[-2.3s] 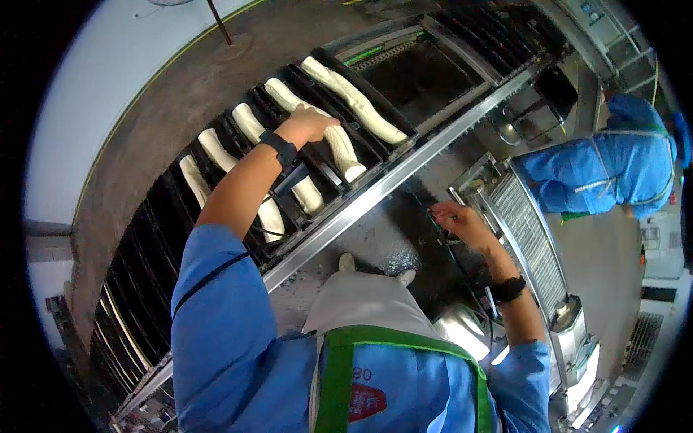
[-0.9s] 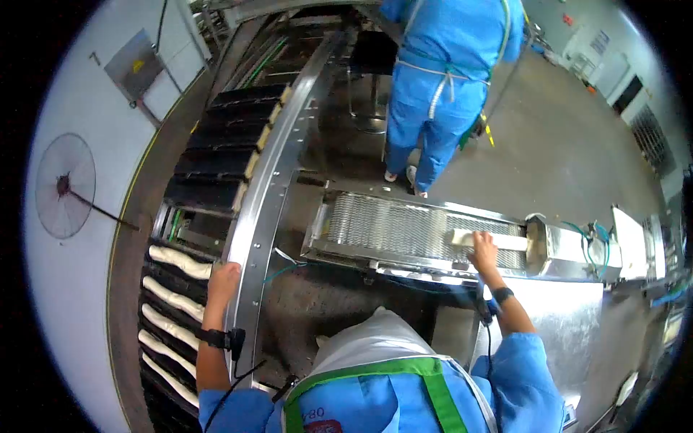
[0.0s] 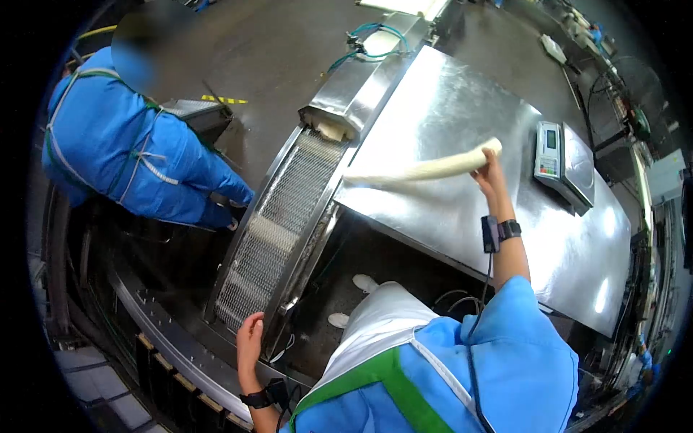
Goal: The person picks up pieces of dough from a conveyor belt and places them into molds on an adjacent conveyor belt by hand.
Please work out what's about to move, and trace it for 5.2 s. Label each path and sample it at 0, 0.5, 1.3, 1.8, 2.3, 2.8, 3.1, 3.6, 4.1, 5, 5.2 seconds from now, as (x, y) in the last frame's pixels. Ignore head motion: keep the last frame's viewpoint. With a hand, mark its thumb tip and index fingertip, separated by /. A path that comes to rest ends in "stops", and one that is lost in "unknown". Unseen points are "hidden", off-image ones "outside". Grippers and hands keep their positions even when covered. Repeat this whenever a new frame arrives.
long dough roll: (433, 169) (435, 183) (422, 154) (424, 158) (434, 182) (434, 181) (429, 170) (424, 163) stops
long dough roll: (330, 131) (330, 131) (330, 131) (311, 162) (287, 189) (259, 234) (246, 261) (264, 231) (402, 189) (412, 170) (417, 174)
long dough roll: hidden hidden hidden hidden hidden (304, 170) (304, 170) (304, 170) (304, 170) (273, 205) (261, 234)
left hand: (260, 322)/(262, 315) (286, 314)/(286, 308) (310, 253)/(310, 247) (302, 198)/(290, 177) (281, 226)/(271, 204) (265, 240)/(261, 234) (251, 246)/(257, 246) (248, 204)/(260, 195) (381, 200)/(379, 194) (280, 222)/(269, 206) (269, 256)/(259, 243)
right hand: (485, 149)/(481, 148) (441, 136)/(444, 125) (439, 209)/(446, 209) (436, 172)/(438, 153) (455, 202)/(450, 184) (457, 207)/(453, 185) (456, 197)/(449, 176) (435, 178)/(436, 157) (435, 184)/(439, 162) (438, 185)/(436, 155) (446, 192)/(448, 166)

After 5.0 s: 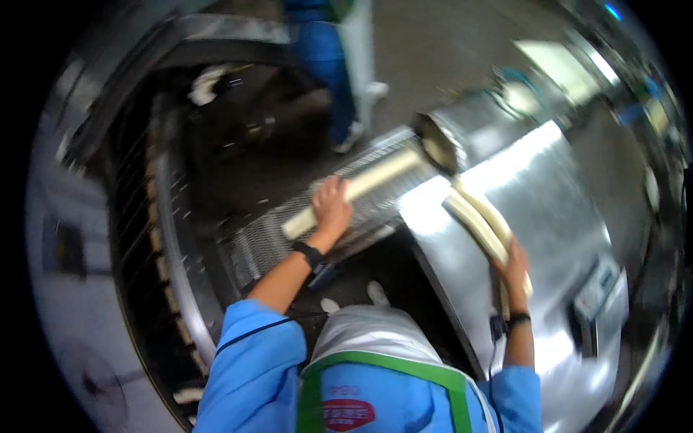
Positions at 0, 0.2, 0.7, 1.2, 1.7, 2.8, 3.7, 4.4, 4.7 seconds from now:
long dough roll: (499, 227) (501, 229) (489, 226) (419, 233) (242, 241) (169, 288) (163, 294) (160, 293) (164, 286)
long dough roll: (485, 235) (488, 239) (477, 235) (407, 244) (238, 263) (176, 312) stops
long dough roll: (352, 191) (324, 204) (275, 224) (119, 288) (162, 307) (188, 336) stops
long dough roll: hidden (436, 139) (436, 139) (436, 139) (436, 139) (436, 139) (220, 160) (168, 272) (168, 272)
left hand: (345, 202)/(345, 182) (314, 223)/(313, 206) (276, 217)/(285, 216) (116, 275)/(117, 270) (162, 294)/(163, 293) (186, 338)/(178, 336) (181, 283)/(184, 281) (184, 283)/(186, 284) (189, 281)/(189, 278)
right hand: (496, 261)/(513, 236) (498, 272)/(515, 251) (491, 288)/(506, 265) (398, 234)/(411, 209) (240, 231)/(253, 198) (250, 224)/(242, 219) (168, 192)/(171, 188) (165, 256)/(168, 254) (196, 212)/(196, 211)

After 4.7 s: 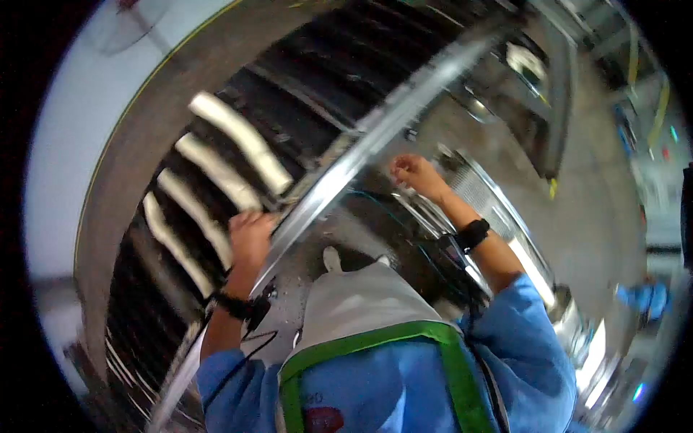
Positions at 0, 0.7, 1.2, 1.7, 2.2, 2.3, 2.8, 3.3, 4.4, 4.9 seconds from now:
long dough roll: (220, 173) (219, 199) stops
long dough roll: (245, 141) (259, 121) (243, 150) (240, 156) (241, 148) (249, 157) (191, 256) stops
long dough roll: hidden (510, 243) (496, 215) (280, 110) (281, 116) (199, 234) stops
long dough roll: hidden hidden hidden hidden hidden hidden (561, 190) (549, 199) (553, 173) (576, 145)
long dough roll: hidden hidden hidden hidden hidden hidden hidden (569, 248) (555, 236) (543, 227)
left hand: (268, 225)/(271, 217) (292, 150)/(288, 149) (269, 189)/(265, 171) (152, 224)/(154, 224) (207, 133)/(208, 120) (225, 124)/(215, 114) (214, 113)/(211, 105) (444, 113)/(444, 103) (507, 159)/(506, 149) (547, 142)/(544, 140)
right hand: (395, 175)/(392, 170) (502, 231)/(511, 220) (591, 182)/(600, 149) (316, 140)/(305, 137) (324, 155)/(314, 152) (339, 142)/(328, 139) (478, 147)/(473, 138) (525, 207)/(532, 191) (549, 260)/(562, 250) (557, 250)/(561, 244)

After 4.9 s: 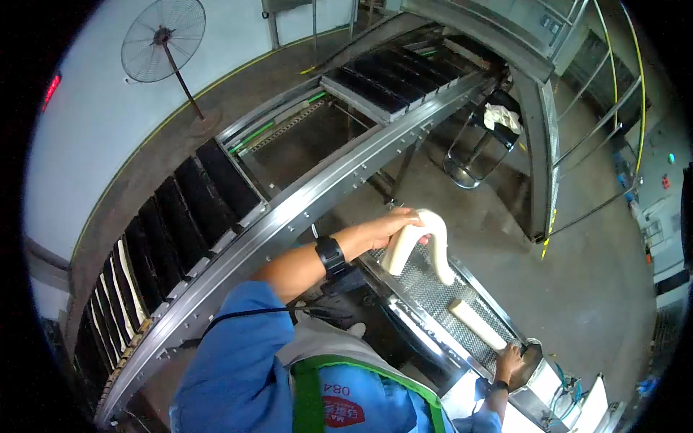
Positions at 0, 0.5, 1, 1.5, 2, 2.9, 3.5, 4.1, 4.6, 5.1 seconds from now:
long dough roll: (424, 225) (353, 57) (313, 107) (284, 121) (265, 145) (250, 154) (245, 161) stops
long dough roll: (482, 328) (487, 318) (473, 250) (349, 56) (289, 130) (289, 130) (282, 133) (273, 133) stops
long dough roll: hidden hidden hidden hidden hidden (518, 218) (305, 121) stops
long dough roll: hidden hidden hidden hidden hidden hidden hidden (511, 357) (555, 261) (334, 85)
left hand: (424, 227)/(430, 225) (353, 42)/(354, 41) (325, 103)/(317, 103) (309, 145)/(319, 144) (289, 170)/(291, 166) (293, 194)/(289, 187) (304, 184)/(301, 165) (301, 158)/(299, 154) (309, 165)/(306, 159) (310, 167)/(307, 163)
right hand: (503, 353)/(510, 345) (501, 334)/(503, 329) (492, 255)/(491, 252) (352, 51)/(360, 52) (417, 204)/(423, 198) (587, 211)/(598, 198) (379, 154)/(392, 135) (489, 352)/(496, 337) (603, 258)/(610, 246) (377, 86)/(390, 78)

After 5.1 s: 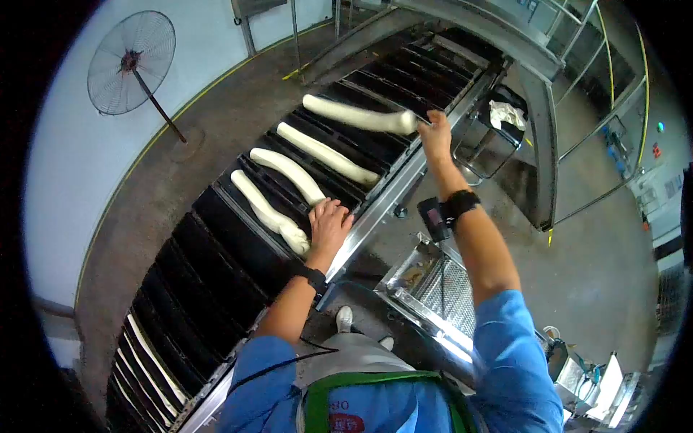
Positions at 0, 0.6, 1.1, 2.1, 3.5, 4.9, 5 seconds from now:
long dough roll: (291, 172) (311, 180) (313, 184) (288, 178) (309, 205) stops
long dough roll: (361, 117) (354, 137) stops
long dough roll: hidden (550, 364) (547, 361) (409, 90) (362, 130) (344, 165) (344, 165)
left hand: (350, 218)/(345, 213) (345, 217)/(344, 211) (339, 216)/(339, 210) (332, 232)/(328, 226) (338, 118)/(334, 119) (409, 142)/(405, 143) (412, 145)/(409, 145)
right hand: (418, 123)/(430, 113) (503, 322)/(509, 308) (532, 356)/(536, 347) (441, 100)/(448, 91) (483, 186)/(481, 185) (546, 254)/(551, 241) (548, 261)/(552, 248)

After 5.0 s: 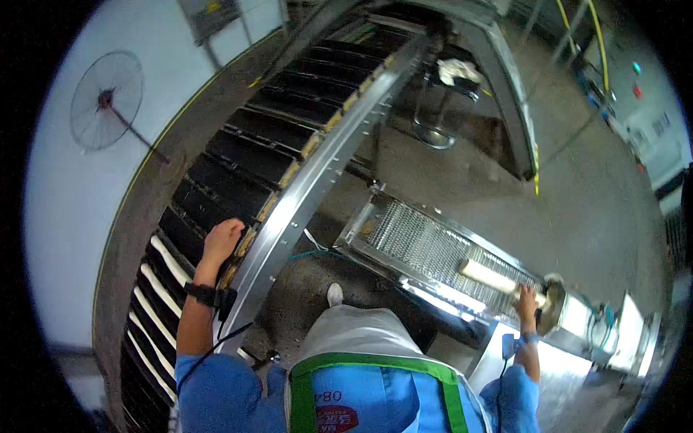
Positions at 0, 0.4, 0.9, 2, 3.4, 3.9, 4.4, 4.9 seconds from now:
long dough roll: (502, 284) (488, 264) (272, 113) (264, 154) (255, 167) (271, 160) (258, 167) (252, 170)
long dough roll: hidden hidden hidden (501, 282) (276, 144) stops
long dough roll: hidden hidden hidden hidden hidden (506, 282) (505, 210) (291, 113)
left hand: (239, 228)/(240, 226) (246, 224)/(250, 220) (257, 200)/(255, 189) (276, 169)/(268, 159) (272, 178)/(258, 176) (280, 164)/(273, 160) (276, 171)/(266, 170) (273, 180)/(263, 176)
right hand: (514, 304)/(522, 285) (507, 272)/(509, 263) (274, 112)/(289, 108) (479, 283)/(480, 267) (348, 181)/(343, 173) (486, 278)/(490, 269) (532, 198)/(547, 185) (318, 116)/(323, 104)

